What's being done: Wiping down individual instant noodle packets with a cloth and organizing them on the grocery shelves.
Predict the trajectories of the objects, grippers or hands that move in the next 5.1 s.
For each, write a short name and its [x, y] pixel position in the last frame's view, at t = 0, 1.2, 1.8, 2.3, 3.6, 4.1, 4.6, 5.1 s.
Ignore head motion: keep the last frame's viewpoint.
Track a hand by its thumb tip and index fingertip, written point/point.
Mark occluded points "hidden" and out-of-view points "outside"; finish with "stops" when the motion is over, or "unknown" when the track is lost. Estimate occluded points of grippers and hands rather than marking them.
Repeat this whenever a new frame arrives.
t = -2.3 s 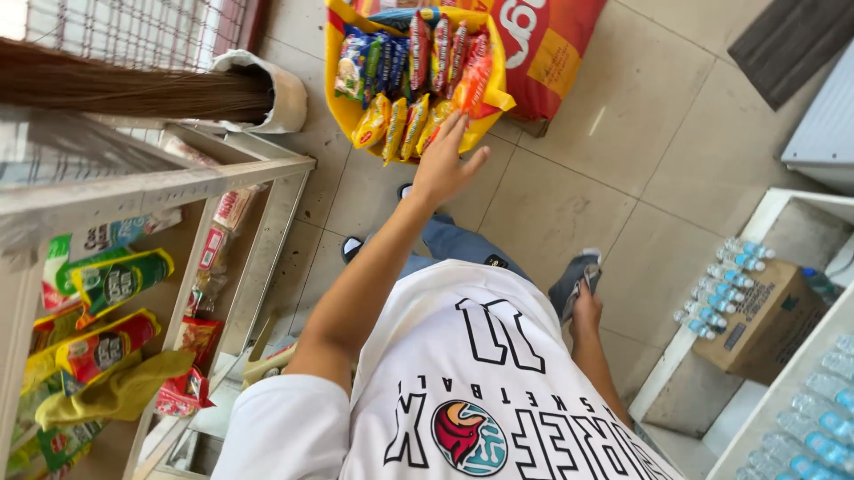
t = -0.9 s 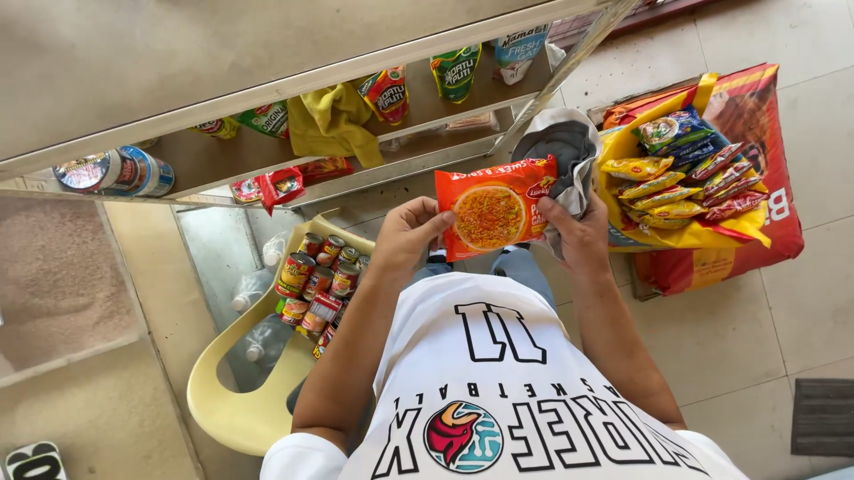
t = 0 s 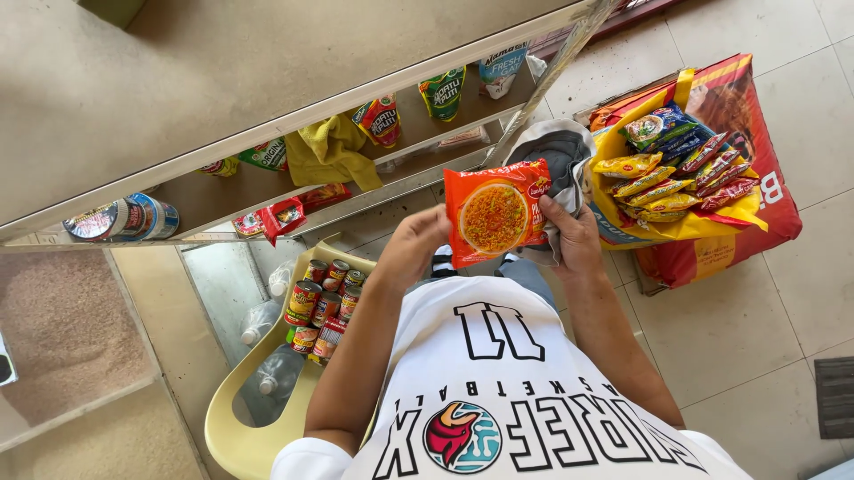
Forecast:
orange instant noodle packet: [496, 212] [464, 224] [468, 226] [450, 248] [458, 222] [459, 220] [454, 214] [453, 224]
gray and white cloth: [558, 160] [504, 172] [517, 170] [456, 203] [502, 165] [511, 165] [497, 169] [468, 177]
left hand: [456, 224]/[458, 225] [427, 204]/[459, 205] [415, 195]/[452, 200] [405, 205]/[459, 201] [400, 185]/[466, 166] [398, 187]/[462, 162] [391, 178]/[459, 172] [406, 179]/[479, 167]
right hand: [540, 192]/[545, 197] [508, 207]/[511, 159] [516, 209]/[527, 160] [470, 240]/[468, 188] [498, 199]/[506, 152] [503, 198]/[516, 154] [491, 213]/[502, 159] [479, 220]/[486, 165]

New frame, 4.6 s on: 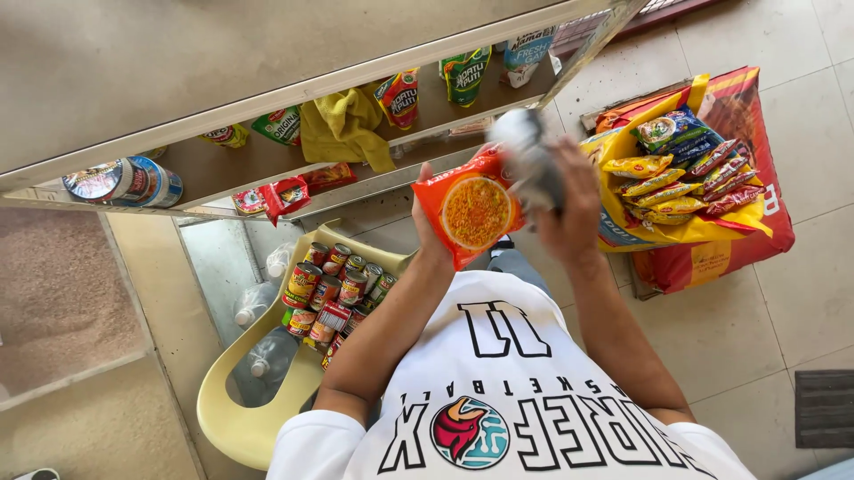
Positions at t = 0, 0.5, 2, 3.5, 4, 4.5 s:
orange instant noodle packet: [475, 205] [473, 215] [530, 173] [486, 190] [510, 201] [537, 208]
gray and white cloth: [528, 160] [498, 167] [458, 209] [572, 146] [555, 139] [580, 150]
left hand: [414, 165]/[484, 163] [429, 167]/[504, 159] [431, 168]/[493, 161] [441, 155]/[500, 166] [459, 155]/[524, 162] [482, 159]/[555, 159]
right hand: [520, 204]/[533, 151] [507, 211]/[517, 156] [473, 253]/[469, 195] [563, 188]/[581, 134] [554, 178]/[567, 128] [588, 186]/[596, 137]

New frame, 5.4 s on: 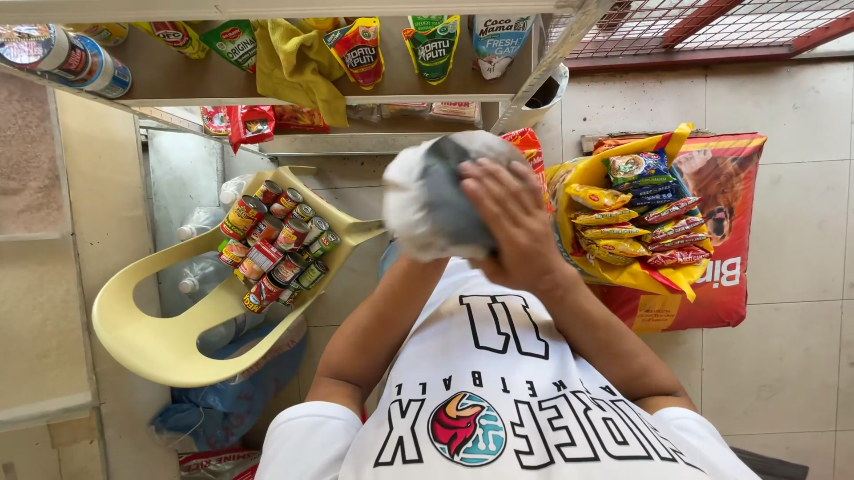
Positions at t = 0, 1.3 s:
orange instant noodle packet: [523, 153] [418, 144]
gray and white cloth: [443, 197] [322, 177]
left hand: [403, 143]/[481, 154] [338, 125]/[392, 139]
right hand: [462, 252]/[466, 178] [327, 239]/[333, 175]

